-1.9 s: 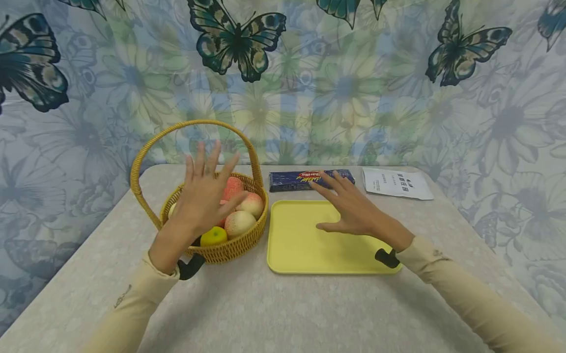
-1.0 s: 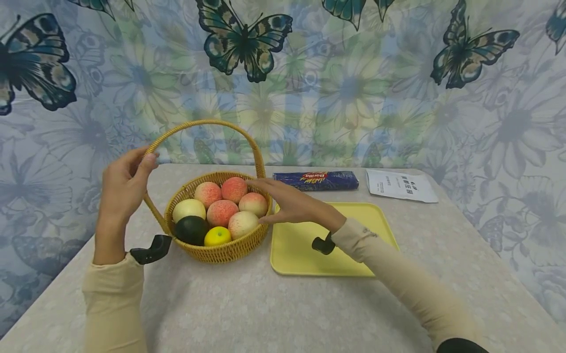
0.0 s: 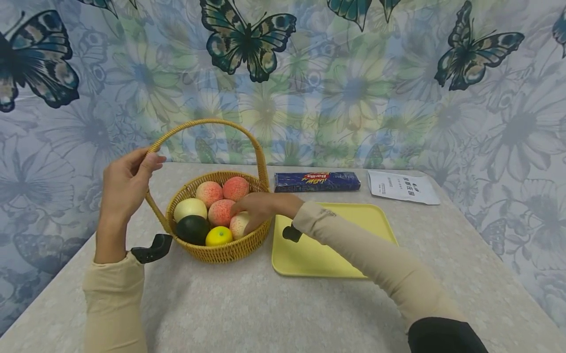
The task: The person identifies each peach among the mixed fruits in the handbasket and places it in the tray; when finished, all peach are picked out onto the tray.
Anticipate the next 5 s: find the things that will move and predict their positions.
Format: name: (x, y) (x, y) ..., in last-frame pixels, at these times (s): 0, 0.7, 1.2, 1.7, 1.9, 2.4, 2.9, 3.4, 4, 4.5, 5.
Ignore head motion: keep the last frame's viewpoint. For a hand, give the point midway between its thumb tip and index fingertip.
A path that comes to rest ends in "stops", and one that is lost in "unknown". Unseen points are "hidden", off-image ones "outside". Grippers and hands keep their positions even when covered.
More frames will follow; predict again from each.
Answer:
pink and cream peach: (242, 226) (242, 225) (242, 225) (245, 216) (245, 215) (249, 205) (256, 200) (275, 197) (292, 193) (297, 197) (297, 204)
right hand: (230, 225) (230, 225) (230, 223) (236, 212) (236, 210) (241, 202) (250, 195) (269, 193) (285, 190) (291, 194) (292, 202)

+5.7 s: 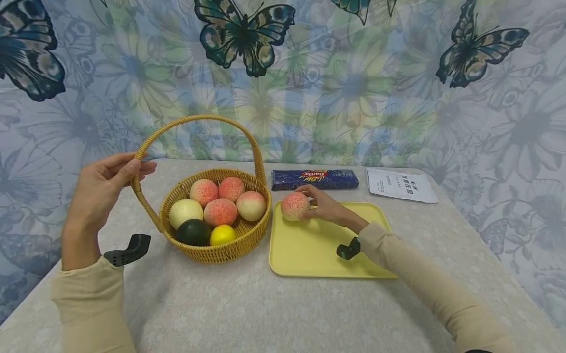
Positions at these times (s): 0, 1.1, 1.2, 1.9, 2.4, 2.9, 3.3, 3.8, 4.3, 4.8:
right hand: (290, 204) (286, 205) (286, 205) (287, 202) (283, 186) (253, 187) (236, 187) (233, 193) (236, 201) (239, 205)

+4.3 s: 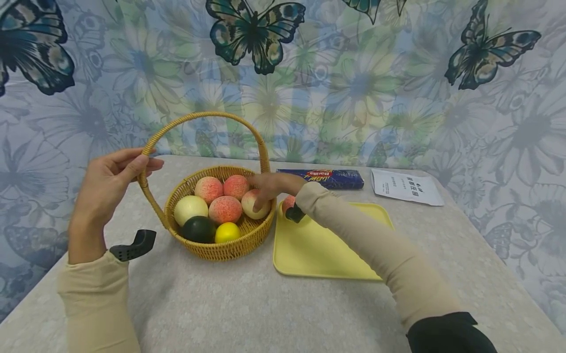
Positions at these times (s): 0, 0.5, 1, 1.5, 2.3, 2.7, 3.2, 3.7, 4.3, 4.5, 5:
pink and cream peach: (256, 204) (255, 205) (255, 205) (254, 200) (253, 198) (255, 195) (260, 196) (277, 191) (300, 189) (306, 187) (318, 191)
right hand: (241, 198) (244, 202) (244, 203) (244, 200) (241, 196) (244, 192) (249, 192) (267, 187) (291, 184) (298, 183) (311, 185)

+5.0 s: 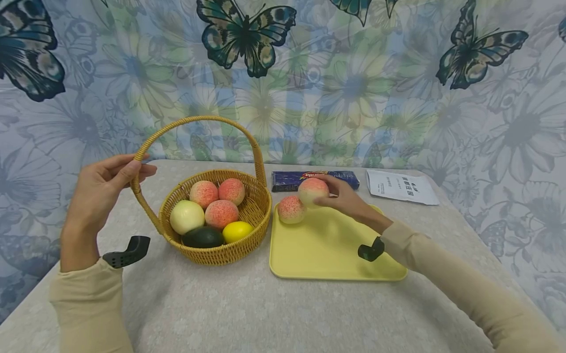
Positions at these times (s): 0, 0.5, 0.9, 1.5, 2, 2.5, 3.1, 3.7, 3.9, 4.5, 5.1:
pink and cream peach: (313, 193) (323, 200) (327, 206) (325, 210) stops
right hand: (306, 187) (316, 197) (319, 203) (318, 205) (318, 205) (318, 205) (316, 194) (274, 177) (258, 177) (225, 184) (208, 196)

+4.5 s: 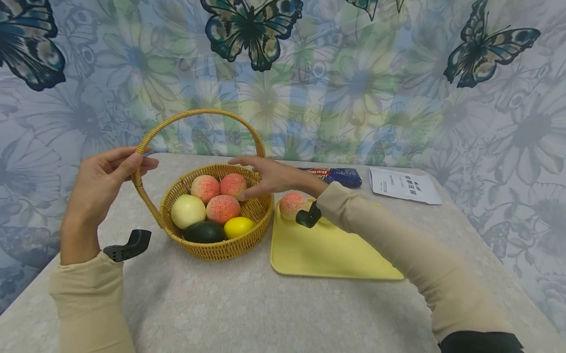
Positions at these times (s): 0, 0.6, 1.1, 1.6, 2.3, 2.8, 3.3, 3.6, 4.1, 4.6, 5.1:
reddish pink peach: (223, 210) (223, 210) (223, 210) (223, 209) (223, 209) (222, 207) (221, 204) (224, 202) (229, 198) (233, 199) (244, 196)
right hand: (228, 179) (210, 191) (208, 198) (209, 203) (210, 204) (212, 204) (209, 200) (211, 199) (217, 194) (220, 193) (233, 190)

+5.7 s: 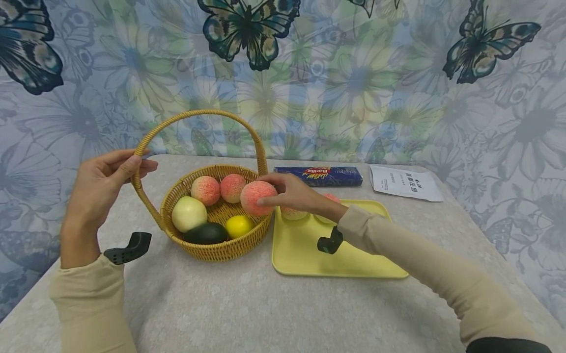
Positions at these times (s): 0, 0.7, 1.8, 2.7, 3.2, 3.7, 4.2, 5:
reddish pink peach: (258, 198) (270, 193) (287, 196) (299, 198) (305, 199) (309, 198) (317, 197) (330, 194)
right hand: (250, 192) (261, 186) (280, 190) (290, 192) (296, 193) (302, 192) (309, 192) (323, 188)

